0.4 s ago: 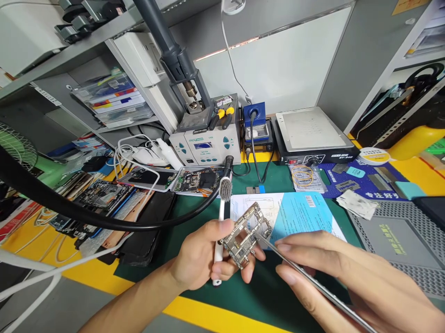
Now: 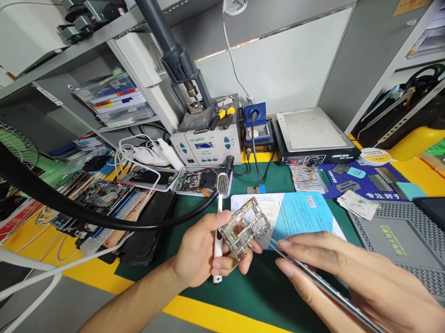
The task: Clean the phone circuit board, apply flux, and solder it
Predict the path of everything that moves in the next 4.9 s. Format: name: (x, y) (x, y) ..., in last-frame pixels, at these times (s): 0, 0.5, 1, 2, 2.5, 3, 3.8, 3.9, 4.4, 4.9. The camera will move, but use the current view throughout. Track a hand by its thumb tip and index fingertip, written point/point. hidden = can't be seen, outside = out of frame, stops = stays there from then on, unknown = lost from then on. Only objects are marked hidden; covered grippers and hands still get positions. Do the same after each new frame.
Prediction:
left hand: (229, 211)/(259, 252) (231, 212)/(261, 256) (231, 212)/(261, 254) (228, 207)/(254, 245) (230, 209)/(253, 248) (229, 210)/(259, 250) (231, 212)/(260, 250) (231, 210)/(259, 247) (232, 213)/(260, 252) (232, 210)/(260, 252)
right hand: (290, 267)/(282, 257) (295, 259)/(281, 255) (291, 266)/(282, 255) (300, 264)/(282, 255) (296, 267)/(284, 262) (285, 265)/(276, 245) (292, 264)/(283, 253) (292, 265)/(285, 252) (295, 260)/(282, 249) (292, 260)/(283, 249)

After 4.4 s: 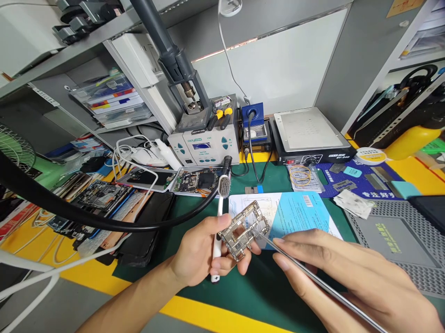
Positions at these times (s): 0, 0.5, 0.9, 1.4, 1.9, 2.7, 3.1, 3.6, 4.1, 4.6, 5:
metal tweezers: (320, 282) (318, 282) (317, 282) (313, 282) (312, 285) (338, 280) (332, 278) (332, 278) (323, 276) (327, 280) (322, 279)
left hand: (229, 213)/(257, 251) (228, 210)/(256, 251) (231, 212)/(257, 254) (231, 211)/(257, 253) (232, 210)/(257, 254) (225, 209)/(256, 251) (227, 212)/(256, 253) (234, 218)/(257, 251) (229, 209)/(250, 243) (231, 211)/(254, 256) (233, 211)/(254, 256)
right hand: (291, 259)/(278, 249) (288, 259)/(279, 249) (293, 258)/(276, 252) (292, 258)/(277, 252) (294, 264)/(277, 254) (296, 256)/(290, 245) (295, 252)/(286, 246) (294, 251)/(284, 245) (299, 252)/(287, 249) (299, 255)/(281, 243) (298, 257)/(281, 245)

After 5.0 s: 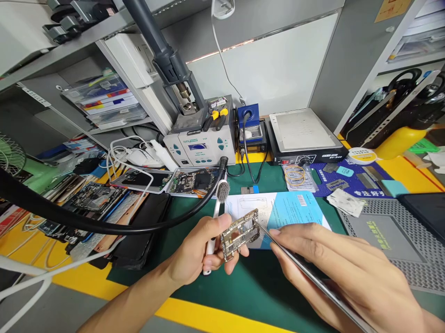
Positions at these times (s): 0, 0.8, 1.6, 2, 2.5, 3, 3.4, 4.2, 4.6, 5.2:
phone circuit board: (240, 234) (239, 235) (246, 244) (253, 233) (249, 240) (228, 221) (224, 213) (243, 190) (245, 196) (243, 195)
white toothbrush: (213, 228) (212, 229) (220, 229) (221, 230) (217, 234) (201, 231) (201, 214) (220, 200) stops
metal tweezers: (314, 277) (331, 278) (331, 279) (322, 230) (315, 234) (307, 283) (261, 288) (320, 249) (295, 253) (306, 213)
left hand: (227, 212)/(249, 256) (225, 212)/(249, 257) (238, 242)/(257, 257) (256, 264)/(248, 242) (248, 264)/(255, 253) (213, 208)/(236, 241) (212, 200)/(226, 223) (228, 166)/(248, 209) (233, 172)/(249, 214) (232, 173)/(248, 213)
right hand: (291, 256)/(274, 244) (294, 257)/(281, 249) (289, 258)/(279, 249) (288, 225)/(280, 250) (282, 230)/(279, 247) (262, 244)/(245, 239) (240, 249)/(225, 242) (283, 210)/(272, 206) (278, 225)/(263, 219) (279, 214)/(266, 203)

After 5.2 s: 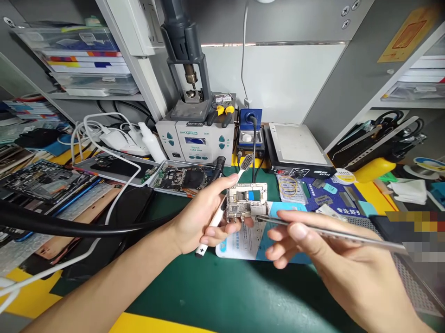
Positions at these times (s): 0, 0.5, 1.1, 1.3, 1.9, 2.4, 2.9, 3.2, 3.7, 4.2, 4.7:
phone circuit board: (247, 203) (255, 213) (266, 225) (266, 225) (266, 213) (262, 204) (258, 202) (260, 204) (260, 204) (253, 196) (246, 196)
white toothbrush: (221, 209) (229, 221) (239, 220) (240, 218) (240, 218) (237, 219) (235, 217) (236, 217) (236, 217) (231, 216) (223, 222)
metal tweezers: (327, 234) (327, 270) (314, 282) (314, 282) (320, 278) (326, 271) (330, 268) (331, 269) (335, 275) (375, 267) (340, 175)
left hand: (238, 177)/(251, 223) (245, 190)/(262, 236) (251, 207)/(259, 236) (254, 210)/(258, 236) (254, 199)/(261, 237) (256, 200)/(278, 222) (251, 196)/(275, 229) (253, 200)/(275, 230) (256, 201)/(274, 226) (240, 187)/(272, 215) (231, 180)/(262, 216)
right hand: (292, 231)/(280, 218) (287, 259)/(275, 246) (287, 261)/(277, 260) (284, 264)/(274, 264) (288, 262)/(276, 245) (291, 251)/(278, 242) (290, 248)/(278, 239) (290, 247)/(279, 241) (290, 248)/(276, 241) (321, 233)/(300, 234) (301, 184)/(296, 189)

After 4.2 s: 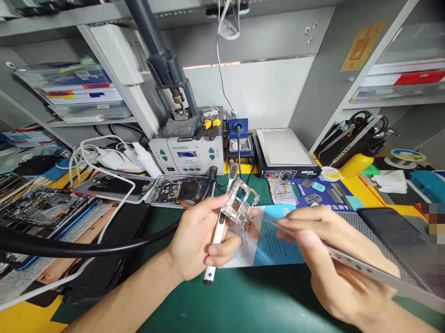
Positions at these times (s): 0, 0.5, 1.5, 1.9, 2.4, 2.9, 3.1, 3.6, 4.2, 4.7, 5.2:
phone circuit board: (241, 203) (233, 204) (245, 223) (248, 225) (257, 230) stops
white toothbrush: (221, 223) (204, 250) (201, 304) (198, 314) (202, 225) (241, 273) hidden (442, 275) (397, 267) (390, 271) (390, 271)
metal tweezers: (341, 256) (318, 175) (287, 201) hidden hidden hidden hidden hidden hidden hidden hidden
round flux jar lid: (332, 172) (332, 172) (332, 172) (332, 172) (332, 172) (332, 172) (332, 172) (332, 172) (332, 172) (332, 172) (337, 165)
left hand: (228, 195)/(258, 218) (218, 190)/(249, 220) (233, 207)/(253, 243) (234, 209)/(254, 248) (225, 191)/(229, 184) (236, 212)/(245, 220) (258, 244)/(266, 252) (269, 270)/(256, 283) (219, 238)/(226, 236) (226, 250)/(231, 254) (227, 253)/(230, 259)
right hand: (299, 231)/(280, 233) (285, 186)/(283, 191) (284, 198)/(283, 186) (266, 229)/(260, 221) (272, 236)/(270, 230) (279, 257)/(273, 253) (270, 316)/(263, 315) (365, 252)/(366, 242) (360, 273)/(368, 263) (350, 186)/(353, 178) unknown

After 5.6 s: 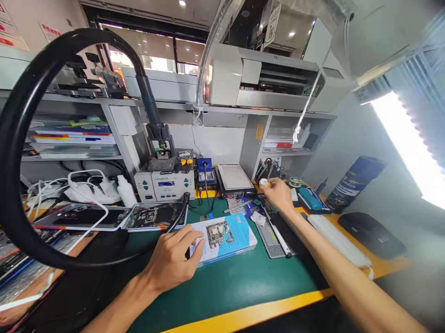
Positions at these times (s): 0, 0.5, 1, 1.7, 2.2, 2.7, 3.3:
small flux jar: (264, 185) (201, 234) (204, 237) (203, 233) (201, 229) (198, 226) (201, 230)
round flux jar lid: (264, 181) (208, 229) (210, 233) (210, 228) (237, 202) (257, 215) hidden
left hand: (200, 239)/(203, 240) (204, 242)/(206, 221) (205, 243)/(211, 225) (208, 240)/(209, 221) (205, 237)/(201, 217) stops
right hand: (258, 188)/(261, 184) (203, 238)/(202, 231) (208, 244)/(207, 240) (213, 238)/(206, 225) (240, 199)/(232, 201) (255, 209)/(254, 208) (275, 216)/(277, 213)

